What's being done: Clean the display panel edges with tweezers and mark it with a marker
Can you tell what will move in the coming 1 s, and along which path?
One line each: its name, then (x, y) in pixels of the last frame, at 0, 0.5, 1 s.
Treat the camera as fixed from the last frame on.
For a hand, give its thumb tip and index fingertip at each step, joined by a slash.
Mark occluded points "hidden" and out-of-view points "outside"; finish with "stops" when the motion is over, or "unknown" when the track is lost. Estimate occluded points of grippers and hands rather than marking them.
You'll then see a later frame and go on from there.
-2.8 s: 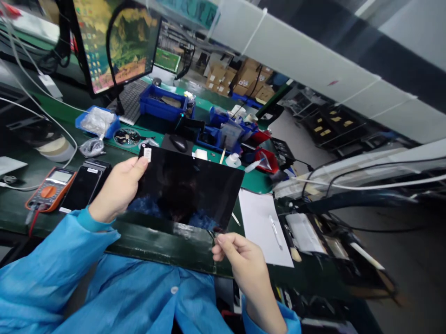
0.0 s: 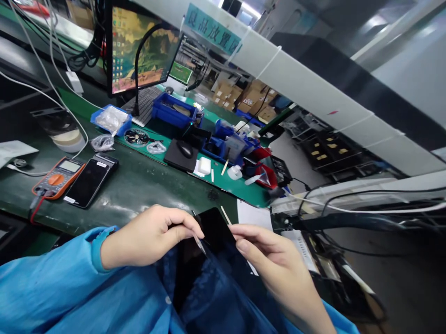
right hand: (231, 237)/(223, 228) (223, 234)/(216, 228) (221, 233)/(213, 225)

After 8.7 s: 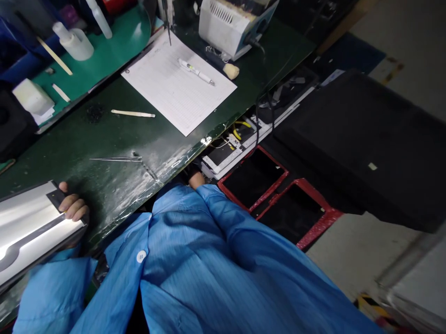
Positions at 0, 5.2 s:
display panel with black front and silver back: (31, 232) (11, 252)
left hand: (49, 186)/(52, 185) (34, 212)/(54, 191)

